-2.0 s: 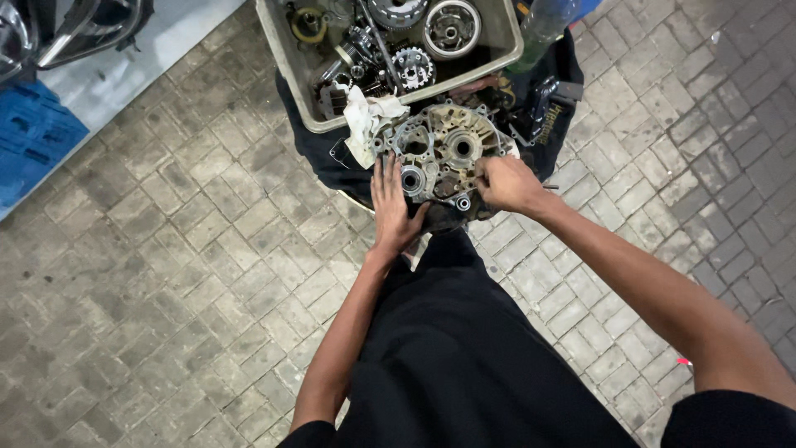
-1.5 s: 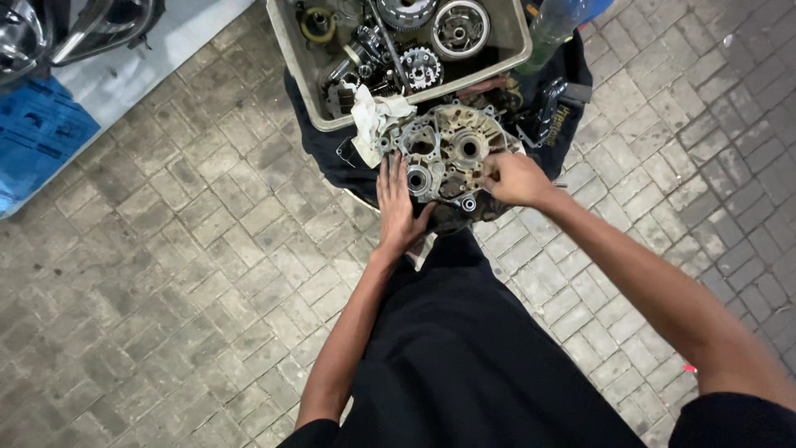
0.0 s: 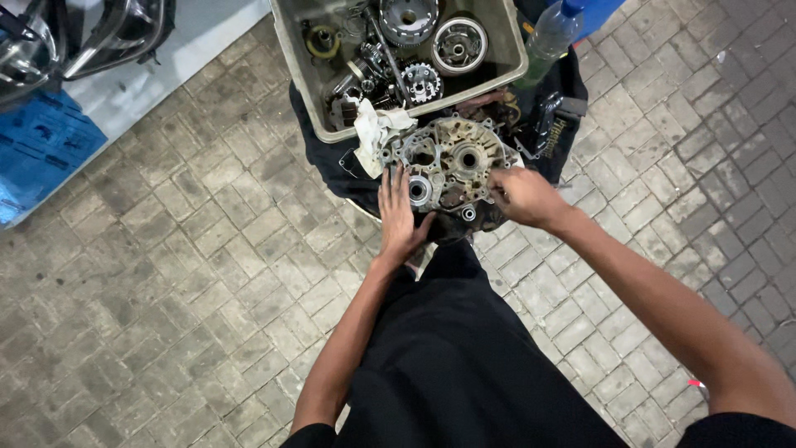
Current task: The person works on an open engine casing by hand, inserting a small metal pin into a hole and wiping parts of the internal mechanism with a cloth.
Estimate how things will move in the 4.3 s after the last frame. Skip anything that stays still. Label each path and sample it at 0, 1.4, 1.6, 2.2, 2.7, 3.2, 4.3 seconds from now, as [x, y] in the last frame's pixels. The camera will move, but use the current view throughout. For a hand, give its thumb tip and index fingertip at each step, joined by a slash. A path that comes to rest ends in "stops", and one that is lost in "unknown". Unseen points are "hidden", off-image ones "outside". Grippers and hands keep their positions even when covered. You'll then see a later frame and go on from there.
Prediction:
right hand: [490, 196]/[494, 195] [492, 192]/[500, 193] [487, 196]/[493, 198] [489, 193]/[496, 194] [481, 192]/[482, 188] [475, 186]/[478, 180] [489, 191]/[499, 195]

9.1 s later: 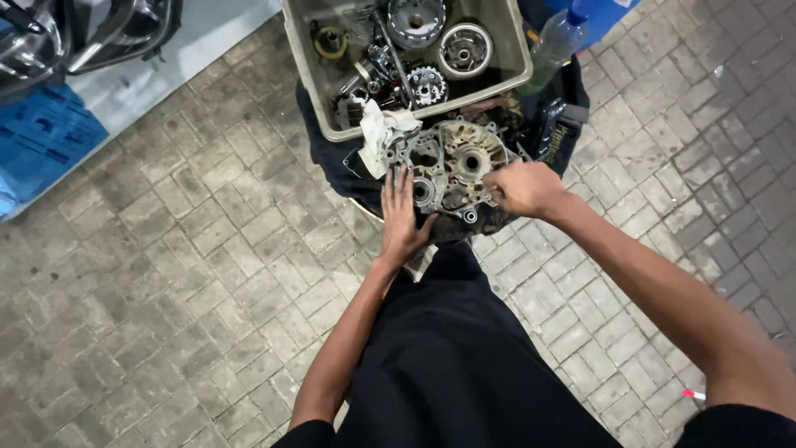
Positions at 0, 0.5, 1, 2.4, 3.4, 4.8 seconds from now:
thin metal scraper tool: hidden [527, 194] [519, 208] [488, 224] [526, 224] [514, 222]
right hand: [495, 196]/[496, 195] [497, 199]/[499, 202] [492, 209]/[496, 205] [476, 216]/[474, 214] [577, 247]/[511, 208] [516, 212]/[502, 210]

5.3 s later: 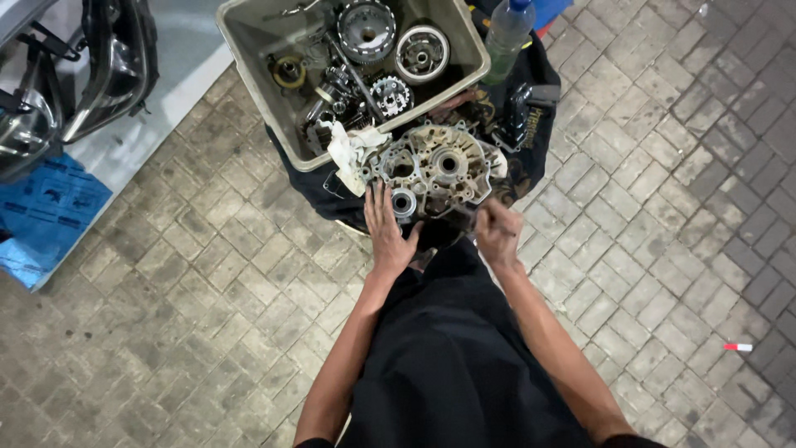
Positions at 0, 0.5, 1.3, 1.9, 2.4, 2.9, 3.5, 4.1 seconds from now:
thin metal scraper tool: [490, 220] [491, 218] [503, 212] [496, 219] [473, 233] [501, 220] [489, 219] [499, 217]
left hand: [422, 222]/[388, 186] [423, 223]/[388, 186] [424, 224]/[387, 186] [424, 225]/[388, 185] [445, 216]/[408, 181] stops
right hand: [484, 212]/[479, 215] [480, 206]/[470, 209] [496, 198]/[487, 202] [492, 206]/[484, 209] [466, 218]/[458, 221] [500, 207]/[490, 210] [486, 205]/[486, 199] [494, 203]/[486, 205]

